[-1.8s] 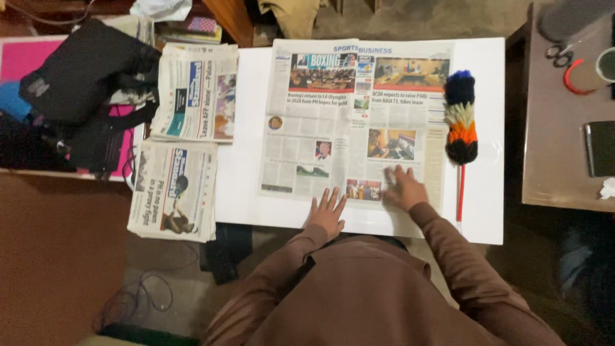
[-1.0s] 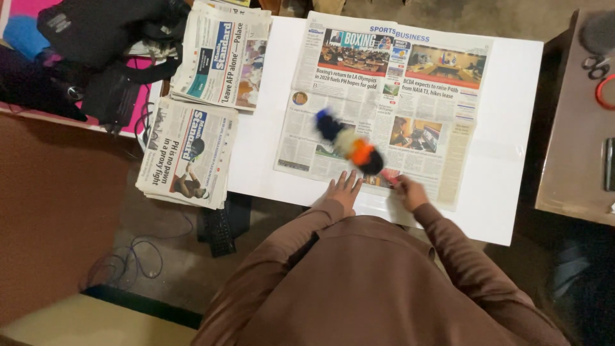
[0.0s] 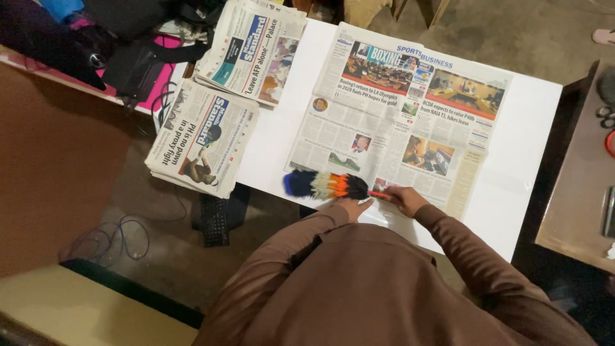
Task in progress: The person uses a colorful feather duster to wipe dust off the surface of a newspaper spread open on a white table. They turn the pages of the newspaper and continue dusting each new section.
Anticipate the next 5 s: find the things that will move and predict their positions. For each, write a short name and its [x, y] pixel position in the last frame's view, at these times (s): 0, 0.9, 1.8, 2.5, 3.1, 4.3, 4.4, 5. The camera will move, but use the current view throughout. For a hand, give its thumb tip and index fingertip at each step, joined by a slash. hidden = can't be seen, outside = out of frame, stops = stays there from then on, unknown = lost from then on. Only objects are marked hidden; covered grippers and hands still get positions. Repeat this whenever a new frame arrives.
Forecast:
colorful feather duster with red handle: [336, 185] [347, 146] [364, 127] [366, 62] [380, 121] [401, 186] [394, 193] [439, 219]
left hand: [359, 228]/[373, 202] [358, 224]/[367, 206] [357, 224]/[368, 203] [363, 225]/[372, 198] [368, 223]/[375, 196] [353, 209]/[375, 197] [354, 209]/[375, 195] [347, 214]/[368, 195]
right hand: [389, 199]/[384, 194] [389, 178]/[387, 173] [417, 130]/[413, 127] [410, 87]/[407, 86] [436, 125]/[431, 123] [398, 237]/[398, 235] [391, 241]/[392, 238] [408, 261]/[409, 257]

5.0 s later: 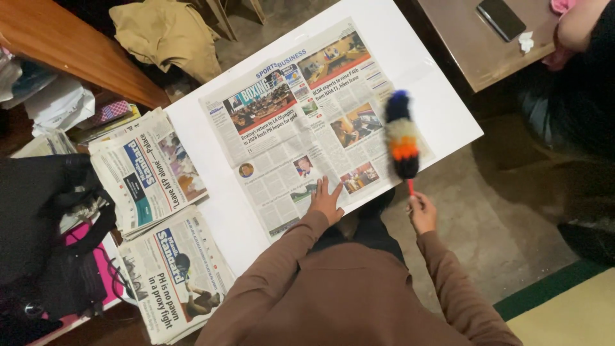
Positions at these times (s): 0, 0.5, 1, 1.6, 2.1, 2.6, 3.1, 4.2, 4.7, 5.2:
colorful feather duster with red handle: [404, 147] [404, 133] [359, 151] [351, 122] [321, 108] [336, 60] [391, 46] [403, 149] [376, 75] [405, 61]
right hand: [415, 197]/[413, 193] [416, 178]/[413, 175] [389, 187]/[386, 186] [382, 153]/[383, 153] [357, 145]/[356, 134] [370, 106]/[369, 99] [399, 98]/[399, 93] [433, 199]/[433, 190] [392, 128]/[393, 124] [410, 111]/[412, 105]

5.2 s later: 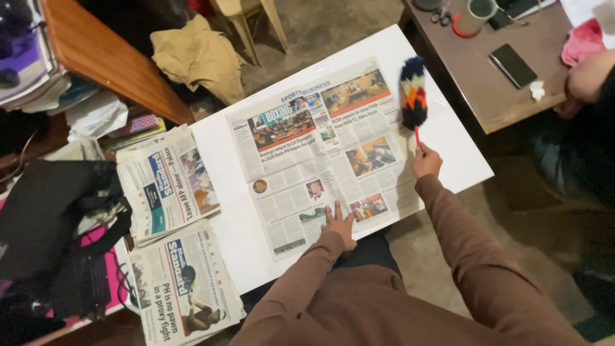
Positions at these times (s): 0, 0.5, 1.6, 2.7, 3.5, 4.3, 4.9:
colorful feather duster with red handle: [414, 100] [399, 77] [419, 122] [426, 121] stops
open newspaper with sports and business pages: [327, 157] [327, 157] [327, 157] [331, 155] [328, 155] [329, 155] [340, 161]
left hand: [353, 244]/[352, 215] [364, 230]/[345, 204] [409, 216]/[404, 197] [418, 195]/[403, 181] [399, 186]/[397, 178] [375, 199]/[364, 192] [372, 188]/[369, 191]
right hand: [417, 147]/[420, 142] [410, 118]/[412, 113] [444, 177]/[448, 155] [410, 183]/[413, 192] [402, 169]/[401, 181] [398, 172]/[399, 164] [392, 182]/[387, 171]

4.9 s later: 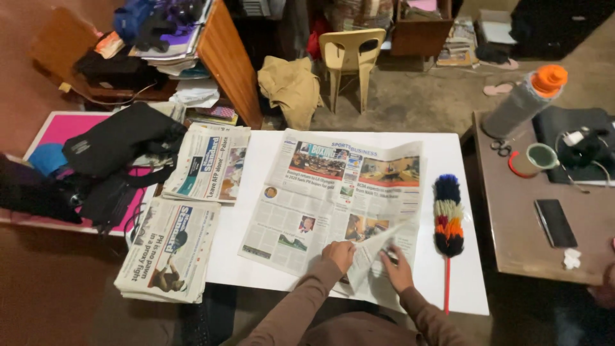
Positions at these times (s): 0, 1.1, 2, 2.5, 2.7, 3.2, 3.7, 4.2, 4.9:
colorful feather duster with red handle: [449, 231] [449, 231] [449, 231] [441, 222] [411, 205] [345, 210] [344, 194] [327, 179] [327, 164]
open newspaper with sports and business pages: [341, 210] [326, 191] [338, 193] [325, 189] stops
left hand: [356, 249]/[353, 250] [236, 221]/[235, 223] [255, 233]/[251, 229] [298, 247]/[303, 230] [311, 263]/[316, 239] [316, 273]/[322, 247] [321, 277]/[330, 251] [320, 279]/[332, 253] [315, 278]/[329, 251]
right hand: [378, 256]/[381, 244] [346, 265]/[354, 238] [371, 259]/[374, 239] [434, 246]/[443, 248] [414, 238]/[419, 231] [366, 234]/[365, 223] [367, 213]/[366, 206] [347, 204]/[342, 198] [352, 181]/[352, 176]

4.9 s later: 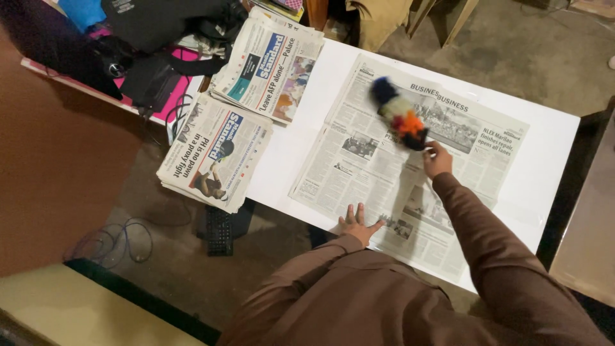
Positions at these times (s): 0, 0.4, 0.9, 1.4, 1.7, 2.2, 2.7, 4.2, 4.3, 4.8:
colorful feather duster with red handle: [406, 123] [411, 102] [434, 134] [433, 120] [403, 127] [402, 111] [403, 150] [443, 191] [428, 206] [392, 245]
left hand: [362, 240]/[384, 219] [361, 237]/[384, 219] [368, 239]/[387, 217] [368, 240]/[388, 217] [364, 239]/[388, 219] [365, 240]/[390, 219] [362, 238]/[386, 219] [379, 226]/[389, 208] [373, 222]/[383, 212] [360, 225]/[376, 217]
right hand: [429, 151]/[431, 145] [428, 127]/[432, 128] [470, 150]/[467, 147] [456, 144]/[457, 142] [444, 127]/[443, 128] [426, 129]/[427, 128] [418, 179]/[421, 180] [444, 230]/[449, 228] [424, 246]/[429, 242] [394, 286]/[395, 283]

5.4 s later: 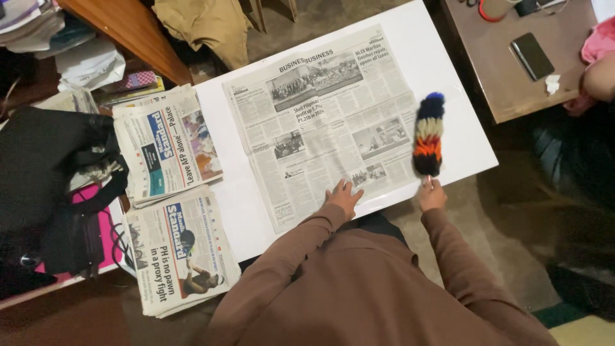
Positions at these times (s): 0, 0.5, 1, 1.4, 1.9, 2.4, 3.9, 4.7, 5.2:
colorful feather duster with red handle: [428, 146] [395, 104] [360, 99] [340, 76] [384, 88] [379, 149] [381, 180] [438, 116] [438, 116]
open newspaper with sports and business pages: [327, 129] [327, 129] [327, 129] [327, 129] [327, 129] [327, 129] [327, 129] [327, 129] [348, 114]
left hand: [351, 214]/[363, 191] [360, 208]/[365, 182] [380, 199]/[371, 178] [384, 196]/[370, 173] [381, 201]/[370, 177] [370, 201]/[364, 174] [343, 217]/[343, 204] [396, 195]/[393, 171] [421, 165]/[409, 150]
right hand: [427, 178]/[428, 181] [413, 134]/[413, 136] [397, 103]/[394, 101] [370, 81]/[372, 83] [412, 109]/[410, 119] [412, 158]/[410, 165] [410, 203]/[412, 204] [410, 163]/[418, 148] [408, 152]/[411, 159]

